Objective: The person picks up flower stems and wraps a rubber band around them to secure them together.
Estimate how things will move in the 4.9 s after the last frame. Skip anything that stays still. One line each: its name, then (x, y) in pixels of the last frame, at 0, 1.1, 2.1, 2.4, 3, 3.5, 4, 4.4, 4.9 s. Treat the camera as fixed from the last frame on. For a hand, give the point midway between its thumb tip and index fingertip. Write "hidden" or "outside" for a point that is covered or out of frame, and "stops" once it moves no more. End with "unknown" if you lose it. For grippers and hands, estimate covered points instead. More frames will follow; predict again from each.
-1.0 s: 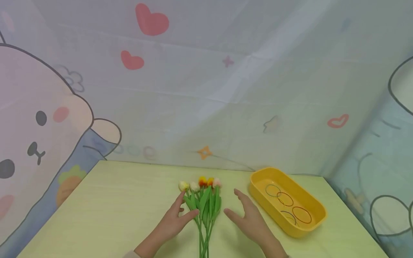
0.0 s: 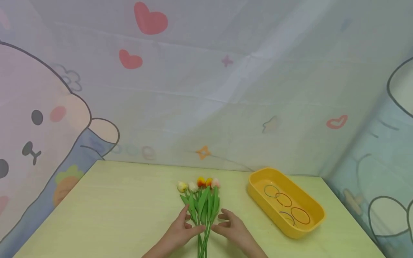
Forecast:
bunch of artificial tulips: (203, 212) (204, 213) (203, 214) (203, 213) (203, 206) (204, 201) stops
left hand: (195, 208) (203, 218) (200, 220) (200, 221) (202, 215) (205, 212) (206, 212) (205, 211) (202, 205)
right hand: (215, 211) (206, 218) (207, 219) (205, 220) (206, 214) (205, 212) stops

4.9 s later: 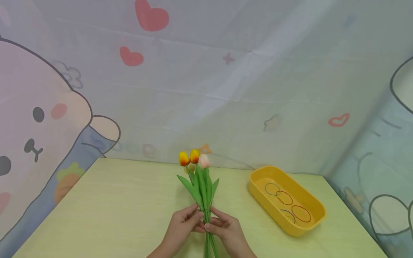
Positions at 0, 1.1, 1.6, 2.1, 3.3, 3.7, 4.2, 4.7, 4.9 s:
bunch of artificial tulips: (204, 199) (198, 201) (198, 202) (197, 196) (200, 197) (199, 196) (184, 189) (178, 187) (179, 187)
left hand: (203, 203) (207, 215) (207, 216) (204, 209) (208, 212) (207, 210) (195, 199) (190, 195) (191, 196)
right hand: (206, 208) (201, 212) (200, 213) (202, 210) (203, 213) (202, 213) (195, 224) (194, 227) (193, 230)

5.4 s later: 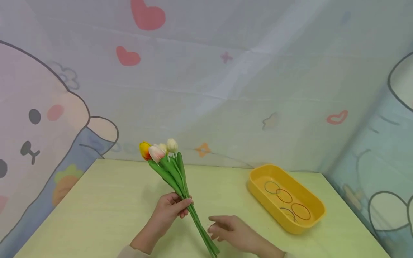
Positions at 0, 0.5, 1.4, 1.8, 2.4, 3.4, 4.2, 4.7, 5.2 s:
yellow rubber band: (286, 210) (286, 210) hidden hidden hidden (281, 197) (265, 189) (250, 203) (245, 218)
right hand: (208, 215) (265, 176) (275, 195) (276, 195) (277, 196) (275, 185) (260, 174) (251, 191) (244, 208)

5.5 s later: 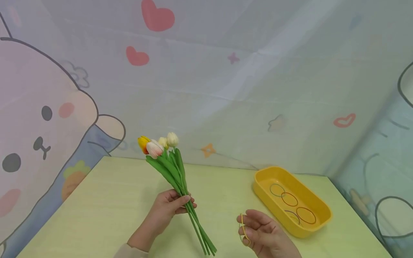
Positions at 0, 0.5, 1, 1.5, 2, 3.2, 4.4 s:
bunch of artificial tulips: (179, 184) (177, 184) (178, 184) (173, 181) (170, 180) (179, 186) (191, 190)
yellow rubber band: (243, 229) (234, 231) (228, 230) (225, 239) (219, 247) (221, 244) (220, 239)
left hand: (192, 194) (190, 193) (191, 193) (187, 189) (183, 187) (191, 192) (202, 203)
right hand: (243, 215) (234, 218) (225, 221) (221, 229) (221, 232) (215, 228) (211, 225)

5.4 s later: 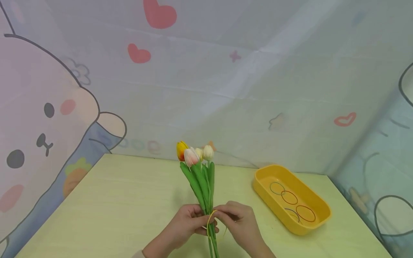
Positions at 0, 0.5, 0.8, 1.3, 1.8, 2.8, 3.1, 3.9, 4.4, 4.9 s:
bunch of artificial tulips: (205, 199) (203, 197) (197, 193) (186, 187) (166, 177) (181, 185) (165, 179) (186, 184) (176, 182) (166, 179)
yellow rubber band: (216, 224) (220, 225) (224, 225) (211, 221) (188, 213) (198, 212) (192, 203) (203, 214) (194, 205) (195, 207)
left hand: (215, 213) (211, 212) (206, 207) (195, 195) (187, 182) (188, 191) (182, 178) (198, 192) (188, 184) (190, 184)
right hand: (212, 207) (223, 210) (240, 220) (227, 225) (180, 230) (215, 207) (191, 217) (227, 200) (207, 207) (190, 215)

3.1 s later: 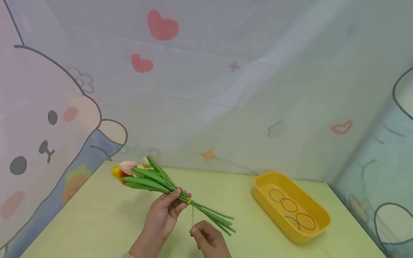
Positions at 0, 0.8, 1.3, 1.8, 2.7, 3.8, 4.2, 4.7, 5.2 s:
bunch of artificial tulips: (166, 186) (186, 191) (177, 189) (167, 186) (184, 193) (176, 197) (178, 195) (193, 200) (203, 204)
yellow rubber band: (192, 211) (203, 221) (194, 212) (195, 214) (196, 223) (191, 218) (190, 216) (202, 228) (209, 242)
left hand: (182, 185) (198, 199) (188, 191) (190, 191) (192, 199) (184, 194) (185, 193) (201, 204) (211, 216)
right hand: (191, 224) (227, 207) (207, 215) (190, 222) (214, 230) (208, 242) (209, 240) (208, 234) (212, 227)

